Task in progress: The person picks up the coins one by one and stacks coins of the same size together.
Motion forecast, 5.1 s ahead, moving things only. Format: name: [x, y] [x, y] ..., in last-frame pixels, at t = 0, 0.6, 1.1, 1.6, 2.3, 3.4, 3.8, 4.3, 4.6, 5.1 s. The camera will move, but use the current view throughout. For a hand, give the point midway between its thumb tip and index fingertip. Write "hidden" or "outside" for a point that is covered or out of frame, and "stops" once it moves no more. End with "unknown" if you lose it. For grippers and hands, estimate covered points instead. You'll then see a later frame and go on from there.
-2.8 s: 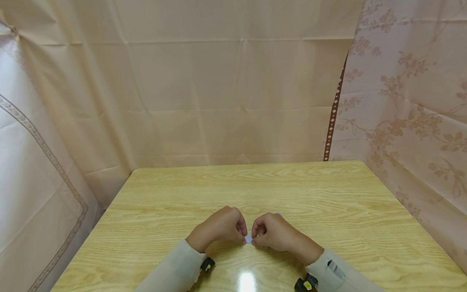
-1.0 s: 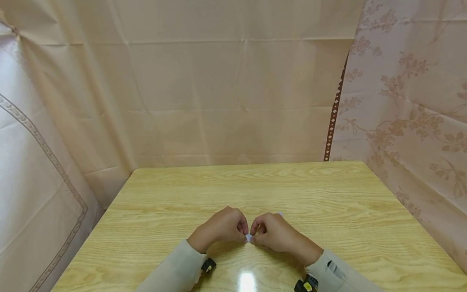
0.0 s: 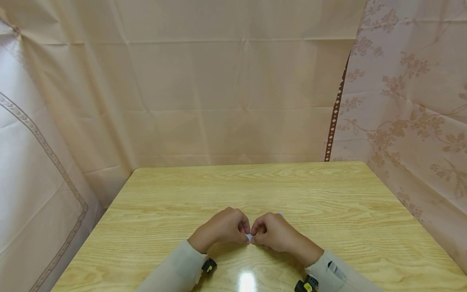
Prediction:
right hand: [253, 240] [256, 235] [270, 221] [283, 215] [286, 215] [283, 233] stops

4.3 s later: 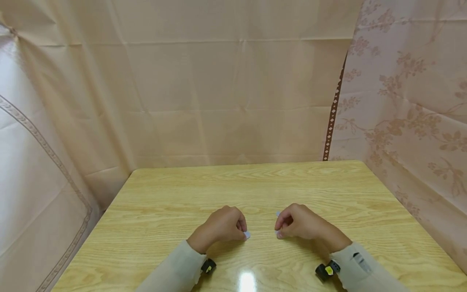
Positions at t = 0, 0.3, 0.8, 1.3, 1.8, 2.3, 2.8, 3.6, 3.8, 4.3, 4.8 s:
left hand: [246, 237] [246, 236] [245, 236] [245, 236] [247, 235] [260, 210] [276, 204] [279, 219] [280, 221] [282, 220] [278, 218]

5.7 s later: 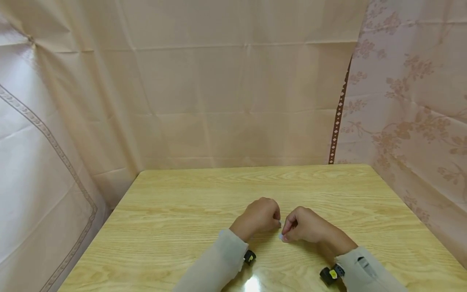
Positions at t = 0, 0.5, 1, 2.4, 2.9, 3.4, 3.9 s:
small silver coin: [280, 222] [278, 223] [281, 229] [280, 236] stops
left hand: [279, 225] [278, 223] [281, 230] [278, 233] stops

